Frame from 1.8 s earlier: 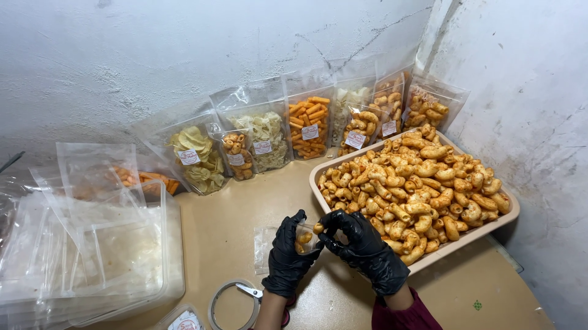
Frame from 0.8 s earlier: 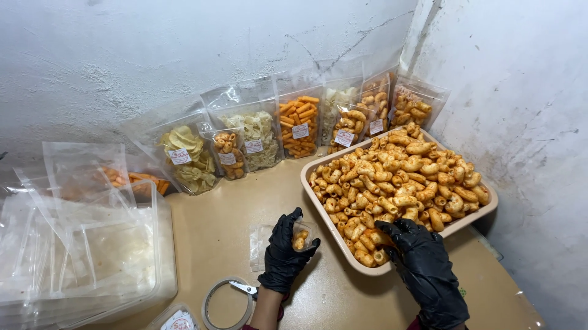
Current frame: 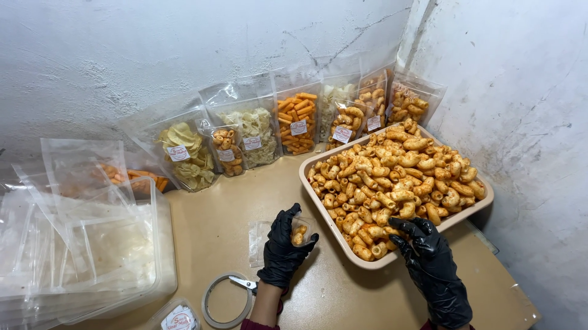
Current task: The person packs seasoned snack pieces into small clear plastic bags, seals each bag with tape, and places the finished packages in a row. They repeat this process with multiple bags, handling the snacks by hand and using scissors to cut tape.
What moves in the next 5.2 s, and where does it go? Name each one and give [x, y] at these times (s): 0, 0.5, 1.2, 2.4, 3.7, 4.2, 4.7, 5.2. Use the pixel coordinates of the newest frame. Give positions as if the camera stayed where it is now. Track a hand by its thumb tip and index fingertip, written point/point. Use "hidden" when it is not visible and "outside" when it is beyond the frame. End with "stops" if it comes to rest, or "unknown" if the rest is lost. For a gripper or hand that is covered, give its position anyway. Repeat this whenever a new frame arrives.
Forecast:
small clear plastic bag: [298, 234] [301, 233] [303, 233] [297, 236] [300, 233] [302, 236] [303, 237] [275, 228]
handful of seasoned macaroni snacks: hidden hidden hidden hidden hidden [365, 249] [344, 246] hidden
left hand: [316, 236]/[296, 206] [313, 237]/[299, 209] [317, 236]/[298, 207] [312, 235]/[297, 211] [309, 233]/[299, 211] [314, 233]/[297, 208] [317, 234]/[297, 209] [276, 222]/[269, 206]
right hand: [395, 237]/[393, 219] [321, 243]/[307, 229] [377, 243]/[374, 222] [304, 251]/[298, 227] [304, 250]/[298, 240] [363, 261]/[363, 241] [335, 248]/[340, 233] [272, 256]/[270, 237]

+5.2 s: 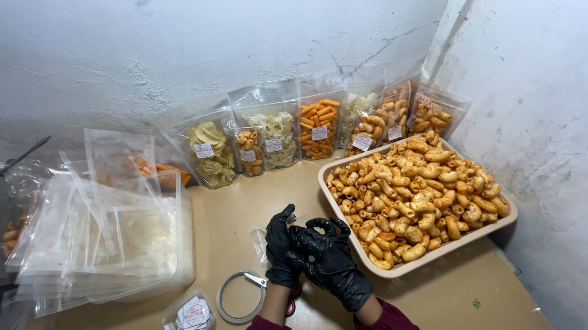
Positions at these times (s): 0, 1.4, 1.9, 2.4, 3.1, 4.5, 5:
small clear plastic bag: [292, 229] [288, 241] [292, 241] [297, 240] [289, 239] [293, 238] [282, 231]
left hand: [294, 224]/[288, 208] [278, 215]/[271, 216] [278, 216]/[273, 225] [286, 215]/[282, 228] [277, 213]/[270, 231] [276, 217]/[278, 228] [263, 214]/[270, 215]
right hand: [290, 256]/[289, 237] [281, 224]/[276, 217] [290, 214]/[284, 210] [297, 215]/[292, 211] [292, 221]/[290, 220] [286, 228]/[281, 229] [288, 227]/[283, 223]

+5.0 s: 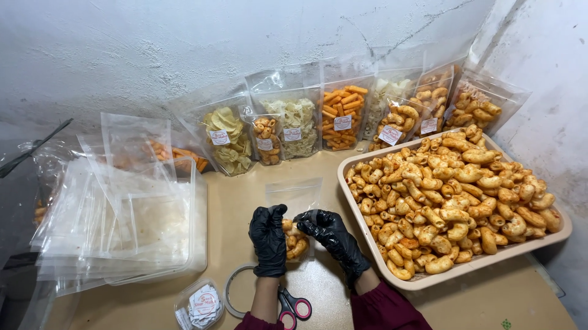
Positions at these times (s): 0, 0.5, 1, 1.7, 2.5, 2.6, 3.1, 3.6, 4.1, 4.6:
small clear plastic bag: [294, 229] [304, 209] [292, 205] [296, 208] [305, 213] [307, 212] [322, 223] [348, 242] stops
handful of seasoned macaroni snacks: hidden hidden hidden hidden hidden hidden hidden hidden [402, 246] [376, 241]
left hand: [276, 210]/[283, 210] [319, 227]/[276, 193] [297, 222]/[259, 195] [289, 222]/[270, 194] [295, 230]/[284, 197] [301, 233]/[284, 195] [328, 236]/[307, 200] [343, 253]/[338, 215] [342, 249]/[334, 213] [361, 272]/[337, 211]
right hand: [301, 225]/[296, 220] [308, 213]/[308, 205] [312, 211]/[328, 188] [315, 210]/[319, 198] [328, 207]/[323, 214] [335, 205]/[327, 212] [347, 226]/[352, 204] [406, 269]/[391, 243] [400, 255]/[410, 237] [376, 247]/[388, 233]

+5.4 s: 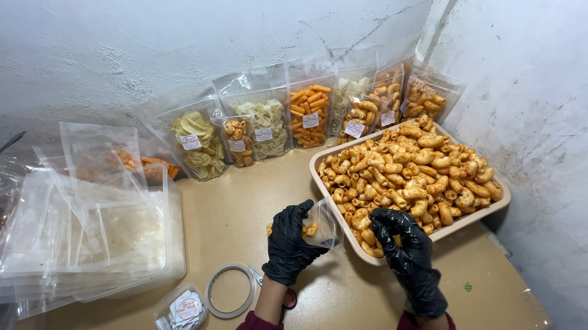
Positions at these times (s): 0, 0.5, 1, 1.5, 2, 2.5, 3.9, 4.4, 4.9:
handful of seasoned macaroni snacks: hidden hidden hidden hidden hidden hidden [364, 234] [343, 230] [317, 232]
right hand: [377, 226]/[376, 213] [369, 233]/[366, 216] [347, 231]/[342, 225] [378, 245]/[365, 225] [363, 221]/[372, 206] [333, 240]/[325, 232] [361, 229]/[355, 214] [338, 230]/[345, 220] [366, 221]/[359, 204]

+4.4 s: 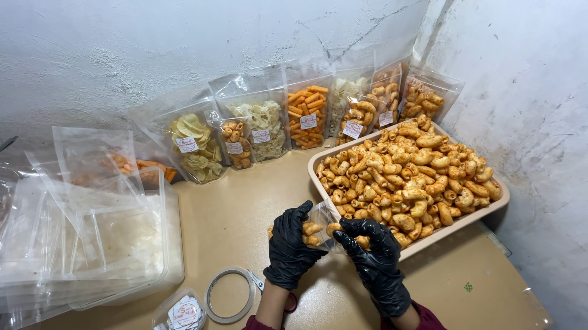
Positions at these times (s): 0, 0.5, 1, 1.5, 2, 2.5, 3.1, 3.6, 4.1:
handful of seasoned macaroni snacks: [342, 232] [316, 234] hidden hidden hidden hidden hidden hidden hidden
handful of seasoned macaroni snacks: hidden hidden [359, 232] [334, 224] hidden hidden hidden hidden hidden
right hand: [337, 232]/[344, 222] [364, 223]/[357, 205] [365, 242]/[352, 222] [336, 232]/[341, 215] [324, 233]/[306, 224] [320, 230]/[305, 226] [372, 221]/[365, 209] [380, 251]/[364, 232] [365, 227]/[365, 208]

